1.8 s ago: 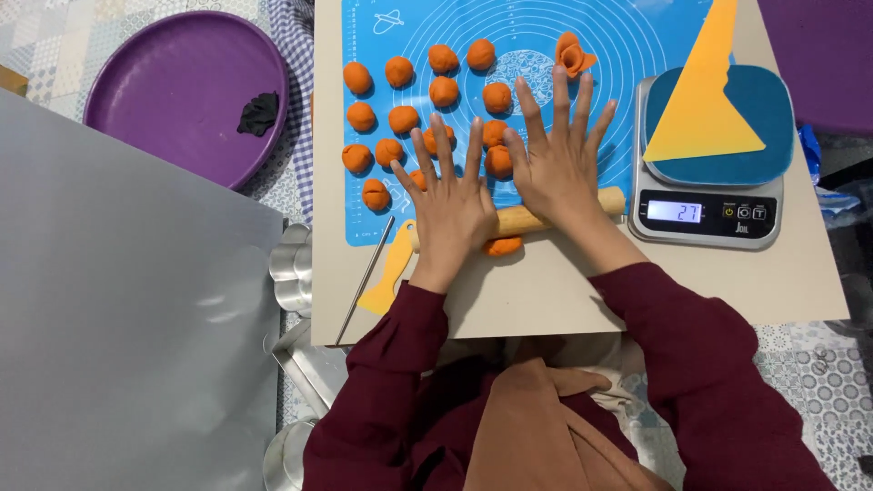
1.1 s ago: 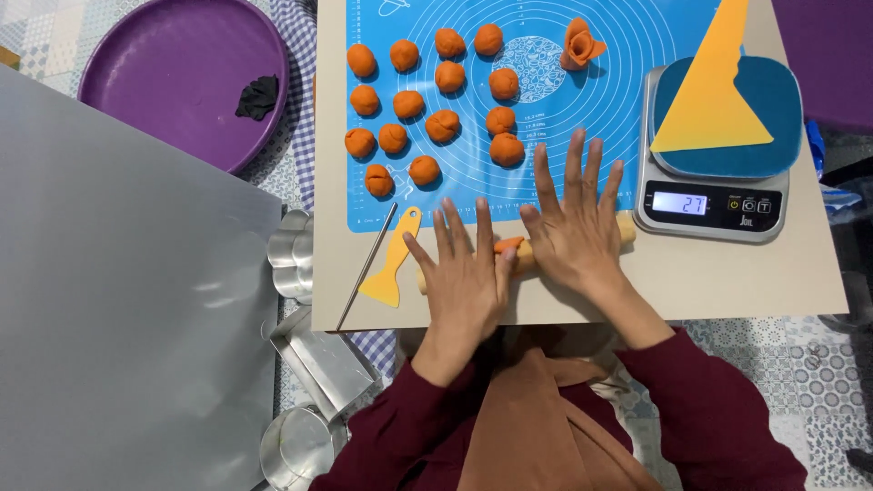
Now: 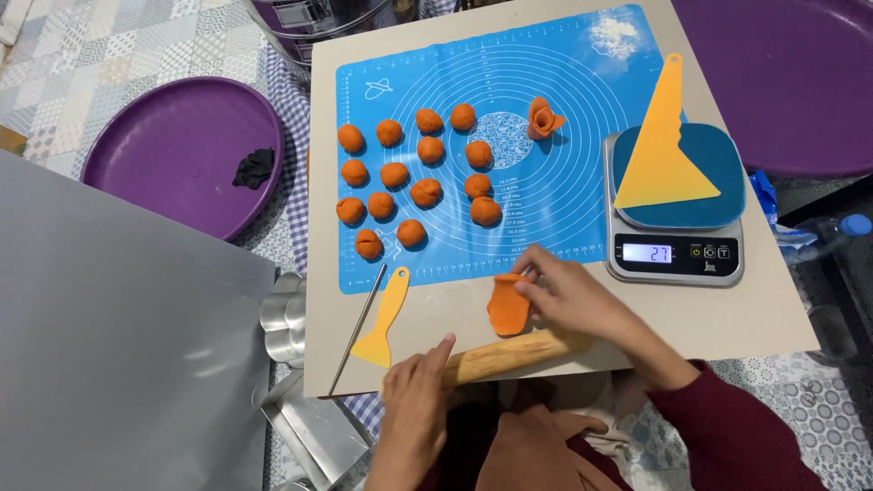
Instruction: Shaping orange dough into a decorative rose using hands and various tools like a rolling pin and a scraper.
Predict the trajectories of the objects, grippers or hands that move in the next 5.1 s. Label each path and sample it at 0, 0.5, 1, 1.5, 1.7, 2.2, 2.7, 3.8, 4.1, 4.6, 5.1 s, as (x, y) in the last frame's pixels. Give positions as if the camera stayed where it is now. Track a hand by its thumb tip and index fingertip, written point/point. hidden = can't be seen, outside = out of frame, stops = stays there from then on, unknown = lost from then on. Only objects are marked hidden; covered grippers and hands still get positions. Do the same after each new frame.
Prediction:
wooden rolling pin: (494, 359) (489, 307) (503, 295) (505, 323) (508, 339) (522, 347) (506, 318) (484, 295) (509, 298) (521, 297) (517, 314)
left hand: (436, 396)/(449, 339) (435, 379)/(453, 317) (486, 322)/(472, 301) (498, 341)/(489, 319) (508, 359)/(496, 330) (511, 368)/(515, 334) (499, 340)/(493, 302) (459, 328)/(462, 295) (472, 299)/(502, 277) (518, 255)/(523, 239) (525, 276)/(523, 228)
right hand: (517, 284)/(515, 280) (535, 225)/(537, 196) (467, 222)/(464, 176) (503, 262)/(497, 211) (517, 282)/(510, 228) (572, 327)/(588, 251) (488, 262)/(497, 198) (492, 216)/(493, 150) (525, 243)/(535, 188) (559, 309)/(557, 304) (542, 339)/(541, 318)

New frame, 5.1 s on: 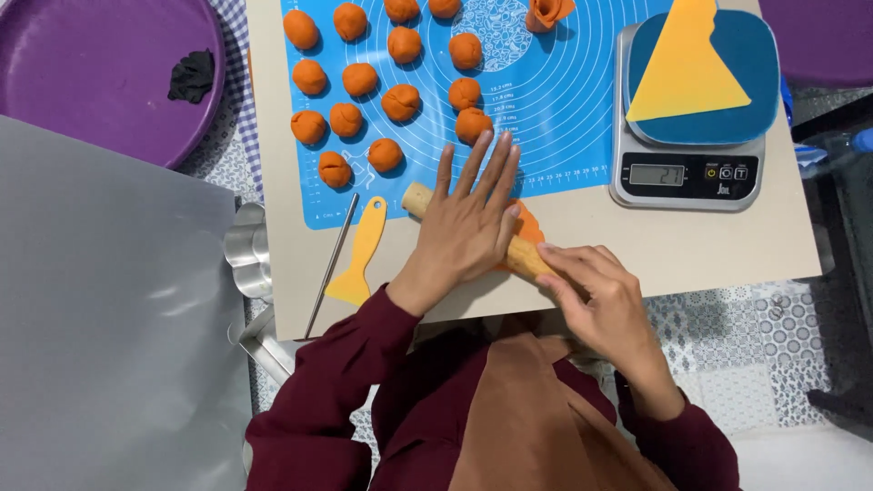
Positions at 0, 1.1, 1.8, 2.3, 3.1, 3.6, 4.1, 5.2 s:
wooden rolling pin: (510, 251) (490, 249) (506, 263) (529, 297) (488, 241) (463, 207) (474, 275) (410, 279)
left hand: (521, 207)/(519, 149) (463, 293)/(467, 247) (475, 304)/(484, 257) (505, 337)/(515, 287) (472, 261)/(470, 228) (451, 236)/(428, 202) (476, 312)/(474, 271) (405, 352)/(387, 305)
right hand: (538, 277)/(538, 255) (521, 137)/(519, 96) (456, 181)/(467, 110) (565, 242)/(582, 155) (457, 165)/(475, 87) (391, 130)/(392, 42) (497, 236)/(489, 153) (376, 175)/(384, 110)

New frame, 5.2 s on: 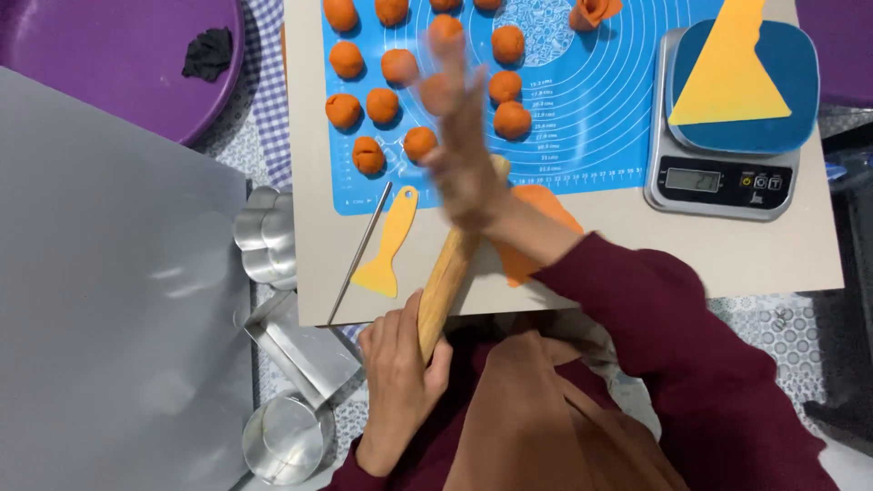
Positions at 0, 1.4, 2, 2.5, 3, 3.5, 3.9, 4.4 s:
wooden rolling pin: (452, 266) (461, 293) (565, 239) (566, 208) (553, 265) (559, 249) (571, 216) (604, 198)
left hand: (435, 341)/(420, 293) (460, 360)/(433, 295) (469, 240)/(471, 216) (449, 263)/(464, 230) (496, 251)/(528, 221) (505, 236)/(540, 203) (534, 193)/(563, 159) (532, 159)/(587, 121)
right hand: (427, 158)/(448, 90) (327, 293)/(276, 237) (597, 301)/(611, 244) (588, 278)/(601, 215) (589, 314)/(581, 274) (592, 285)/(592, 260) (613, 237)/(613, 214) (657, 170)/(658, 147)

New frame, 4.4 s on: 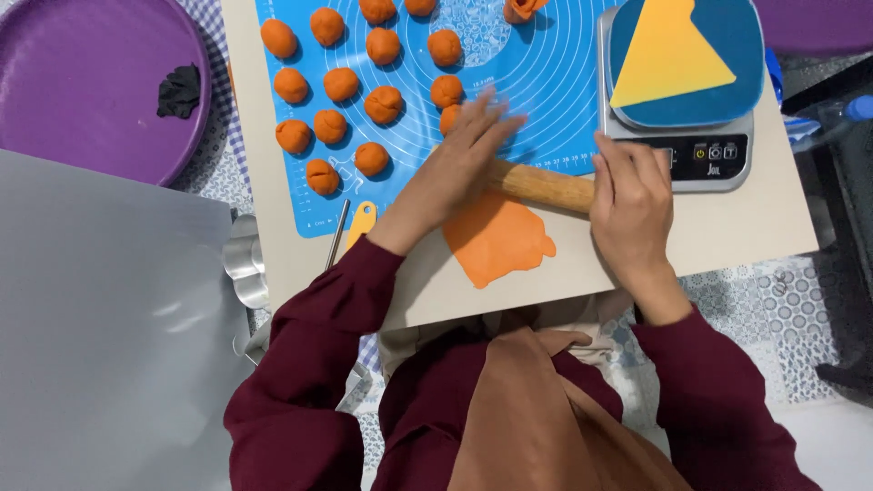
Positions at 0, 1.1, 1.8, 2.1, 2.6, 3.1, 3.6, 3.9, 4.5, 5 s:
wooden rolling pin: (552, 190) (485, 229) (502, 266) (507, 283) (469, 239) (439, 215) (523, 189) (559, 133) (576, 125) (579, 133)
small yellow scraper: (357, 239) (357, 239) (357, 239) (357, 239) (357, 239) (357, 239) (357, 239) (357, 239) (338, 263) (384, 276)
left hand: (482, 159)/(523, 116) (450, 259)/(440, 231) (456, 288)/(447, 261) (471, 321)/(460, 289) (435, 284)/(439, 254) (406, 247)/(398, 228) (528, 255)/(501, 197) (594, 201)/(558, 143) (351, 281)/(340, 271) (394, 295)/(388, 280)
right hand: (599, 156)/(597, 133) (494, 228)/(490, 226) (526, 274)/(507, 265) (535, 294)/(513, 287) (497, 243)/(480, 212) (454, 181)/(433, 169) (577, 149)/(564, 130) (585, 158)/(568, 135) (562, 215)/(560, 194) (495, 197)/(503, 179)

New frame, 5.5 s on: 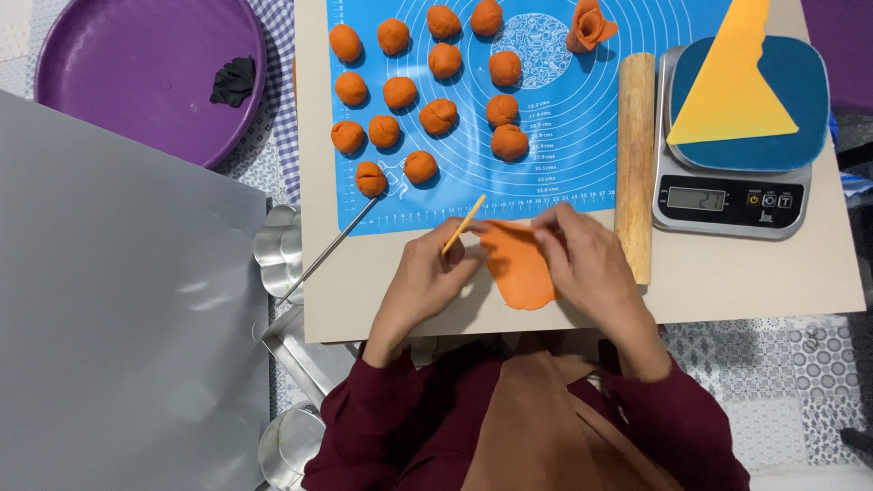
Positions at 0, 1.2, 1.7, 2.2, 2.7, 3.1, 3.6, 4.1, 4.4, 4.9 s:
flattened piece of orange dough: (524, 262) (492, 268) stops
small yellow scraper: (449, 244) (397, 283) (403, 260) (414, 251) (402, 249) (449, 242) (469, 232) (474, 245) (465, 238) (461, 232)
left hand: (470, 263)/(485, 241) (414, 283)/(436, 256) (440, 248)/(438, 225) (445, 236)/(443, 221) (429, 230)/(427, 217) (468, 237)/(471, 233) (484, 228)/(487, 233) (483, 241)/(487, 255) (482, 230)/(483, 243) (476, 229)/(481, 237)
right hand: (535, 236)/(534, 230) (518, 316)/(509, 294) (482, 364)/(481, 287) (467, 377)/(468, 280) (454, 380)/(451, 290) (486, 302)/(501, 232) (498, 289)/(500, 230) (501, 290)/(500, 231) (503, 256)/(492, 209) (505, 259)/(490, 223)

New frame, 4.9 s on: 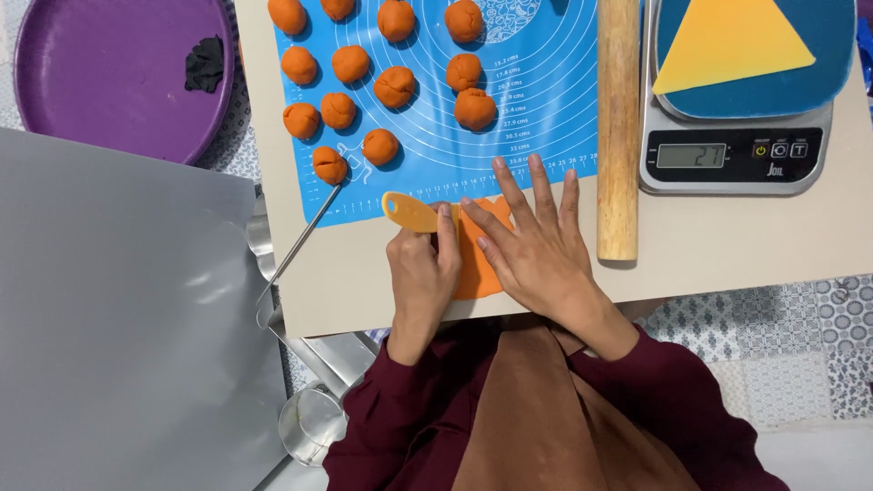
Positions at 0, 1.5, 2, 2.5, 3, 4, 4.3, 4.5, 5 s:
small yellow scraper: (421, 218) (428, 233) (437, 239) (435, 234) (431, 292) (385, 296) (425, 274) (435, 279) (456, 279)
left hand: (443, 211)/(453, 218) (449, 227)/(458, 247) (451, 235)/(459, 249) (452, 225)/(461, 242) (455, 278)/(464, 281) (420, 279)/(428, 261) (435, 268)/(446, 248) (422, 285)/(447, 256) (427, 273)/(448, 258)
right hand: (478, 240)/(459, 202) (478, 239)/(451, 206) (480, 240)/(451, 207) (480, 241)/(451, 208) (483, 241)/(453, 208) (481, 239)/(458, 194) (470, 254)/(450, 205) (460, 285)/(444, 216) (457, 286)/(444, 216)

